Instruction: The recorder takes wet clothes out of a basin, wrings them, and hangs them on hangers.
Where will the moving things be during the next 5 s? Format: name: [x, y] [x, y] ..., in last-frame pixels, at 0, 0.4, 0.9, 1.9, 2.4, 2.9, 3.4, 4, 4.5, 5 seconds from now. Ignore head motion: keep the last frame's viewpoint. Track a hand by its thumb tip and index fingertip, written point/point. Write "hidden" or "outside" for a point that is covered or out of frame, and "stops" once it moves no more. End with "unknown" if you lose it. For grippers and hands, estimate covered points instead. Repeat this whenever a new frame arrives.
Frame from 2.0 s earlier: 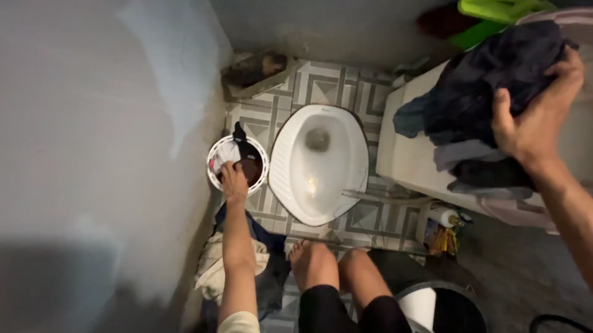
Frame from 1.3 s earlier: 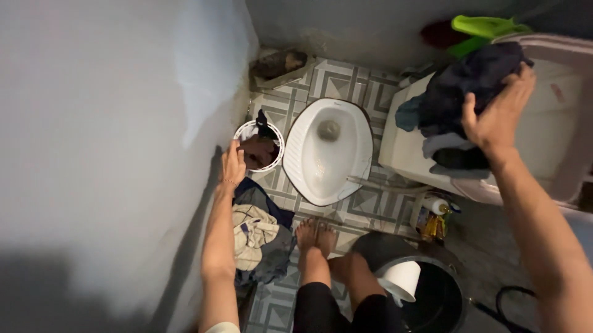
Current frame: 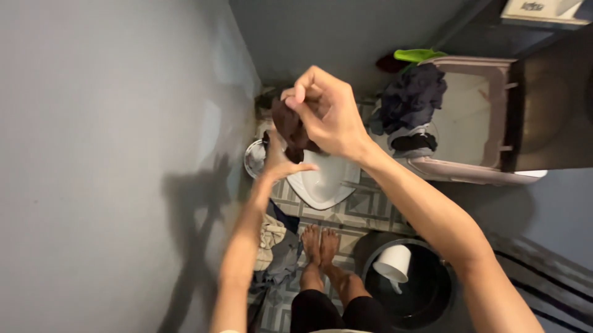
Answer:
brown garment: [292, 128] [401, 95] [346, 145] [346, 164] [351, 180] [342, 142] [348, 122] [352, 120] [340, 133] [357, 130]
left hand: [316, 166]/[280, 111] [335, 126]/[335, 106] [351, 146]/[366, 129] [309, 140]/[321, 151] [335, 179]/[350, 180] [352, 154]/[346, 140] [352, 130]/[343, 107] [351, 130]/[346, 111] [348, 147]/[345, 127] [322, 122]/[323, 118]
right hand: [291, 102]/[301, 99] [489, 65]/[513, 56] [327, 184]/[342, 134] [349, 175]/[349, 148] [352, 168]/[345, 160] [347, 135]/[331, 125] [353, 126]/[349, 112] [359, 130]/[359, 121] [359, 151]/[330, 102] [360, 121]/[343, 109]

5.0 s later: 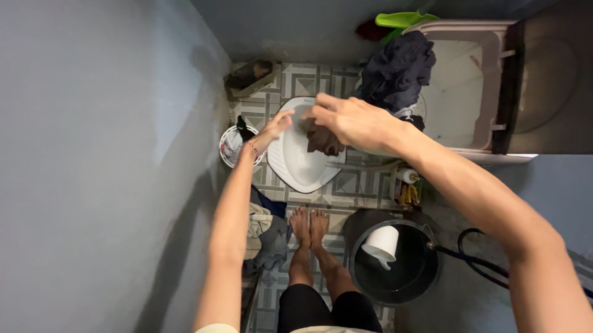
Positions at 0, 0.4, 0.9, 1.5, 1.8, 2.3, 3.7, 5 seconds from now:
brown garment: [323, 138] [399, 92] [395, 111] [389, 115] stops
small black sock: [243, 128] [243, 128] [243, 128] [243, 128] [228, 133] [243, 141] [402, 137] [396, 141]
left hand: [290, 119]/[294, 110] [356, 125]/[357, 85] [379, 145]/[377, 97] [241, 169]/[237, 161] [241, 146]/[234, 146] [239, 143]/[242, 140] [389, 144]/[385, 145] [239, 165]/[238, 163]
right hand: [328, 124]/[307, 112] [445, 64]/[448, 44] [385, 116]/[430, 95] [387, 121]/[423, 111] [387, 116]/[420, 106] [375, 120]/[423, 98] [405, 139]/[419, 122] [397, 136]/[433, 115]

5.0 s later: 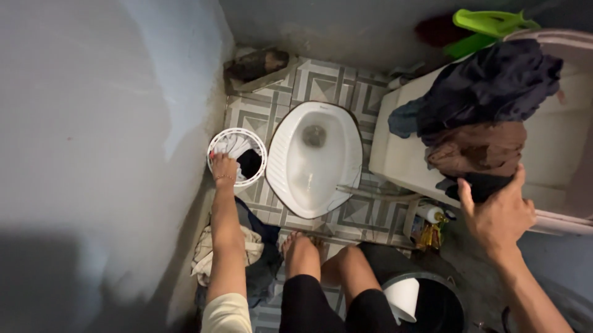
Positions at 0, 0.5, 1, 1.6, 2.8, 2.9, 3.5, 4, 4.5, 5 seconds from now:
white garment: [232, 148] [222, 160] [232, 301] [305, 287] [349, 242] [363, 269] [365, 303] [395, 320] [359, 159] [360, 162]
red sachet: [213, 156] [228, 177] [248, 203] stops
left hand: [231, 161]/[230, 157] [211, 155]/[199, 148] [208, 250]/[208, 250] [315, 245]/[311, 169] [353, 197]/[343, 167] [353, 239]/[349, 188] [309, 221]/[354, 243] [365, 301]/[390, 261] [374, 180]/[349, 138] [351, 134]/[351, 125]
right hand: [462, 183]/[524, 169] [434, 180]/[490, 161] [275, 241]/[291, 166] outside [355, 269]/[320, 213] [403, 278]/[327, 221] [367, 248]/[341, 212] [381, 292]/[372, 308] [362, 146]/[358, 130] [371, 152]/[362, 129]

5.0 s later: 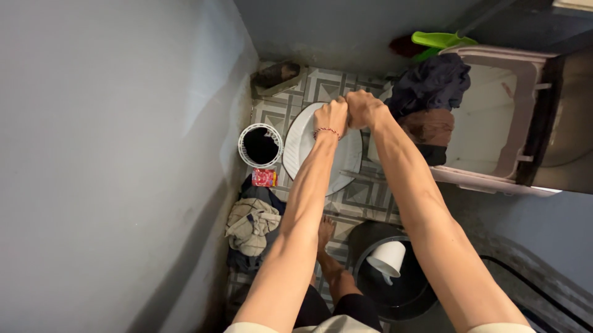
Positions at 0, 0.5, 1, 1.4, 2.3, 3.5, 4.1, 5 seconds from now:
white garment: [338, 122] [340, 127] [344, 132] [430, 111] [421, 133] [431, 142] stops
black underwear: [260, 146] [260, 146] [260, 146] [260, 146] [260, 146] [263, 148] [269, 171] outside
left hand: [339, 112]/[339, 106] [347, 147]/[340, 121] [330, 159]/[324, 146] [394, 146]/[399, 112] [297, 173]/[292, 163] [249, 156]/[245, 156] [258, 166]/[239, 164] [349, 245]/[328, 183]
right hand: [353, 123]/[346, 108] [351, 144]/[336, 105] [382, 146]/[376, 134] [522, 113]/[531, 100] [414, 134]/[457, 122] [424, 137]/[462, 125] [438, 139]/[479, 130] [386, 282]/[376, 269]

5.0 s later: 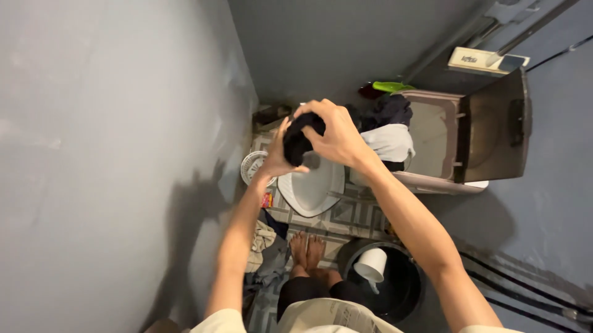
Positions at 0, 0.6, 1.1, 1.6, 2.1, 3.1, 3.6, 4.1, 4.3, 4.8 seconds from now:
black underwear: [301, 138] [434, 124] [338, 151] [325, 149] [338, 133] [321, 98] [327, 104] [324, 96] [329, 39] [323, 89]
left hand: [309, 171]/[288, 117] [347, 137]/[347, 121] [344, 125]/[339, 103] [325, 109]/[307, 88] [297, 161]/[304, 181] [336, 149]/[324, 119] [322, 137]/[317, 111] [299, 120]/[328, 133] [300, 143]/[358, 133] [332, 142]/[325, 122]
right hand: [309, 130]/[300, 116] [494, 80]/[505, 68] [309, 188]/[326, 142] [351, 148]/[306, 138] [332, 159]/[332, 137] [334, 122]/[315, 112] [339, 129]/[335, 121] [330, 116]/[318, 115] [334, 108]/[322, 111] [336, 115]/[323, 114]

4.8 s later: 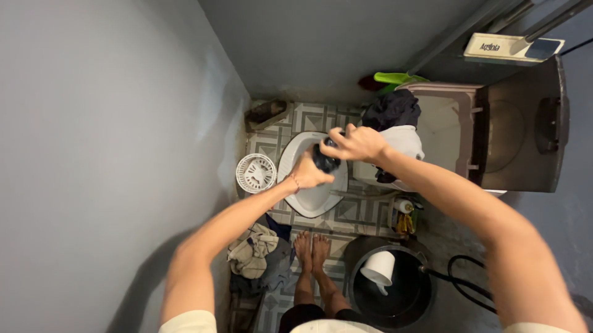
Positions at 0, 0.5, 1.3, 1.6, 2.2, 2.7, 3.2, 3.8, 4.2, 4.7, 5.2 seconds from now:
black underwear: [326, 155] [318, 131] [327, 139] [324, 181] [351, 208] [399, 190] outside [430, 271] [384, 223] [313, 278] [387, 279]
left hand: [334, 175]/[325, 148] [316, 144]/[312, 127] [322, 168]/[315, 148] [326, 213]/[300, 154] [343, 220]/[339, 183] [293, 181]/[307, 192] [371, 258]/[327, 162] [334, 237]/[310, 210] [326, 228]/[345, 175] [276, 243]/[284, 243] [275, 194]/[316, 152]
right hand: [339, 143]/[323, 142] [328, 120]/[326, 116] [349, 145]/[357, 108] [339, 176]/[343, 153] [386, 208]/[392, 198] outside [459, 237]/[467, 239] unknown

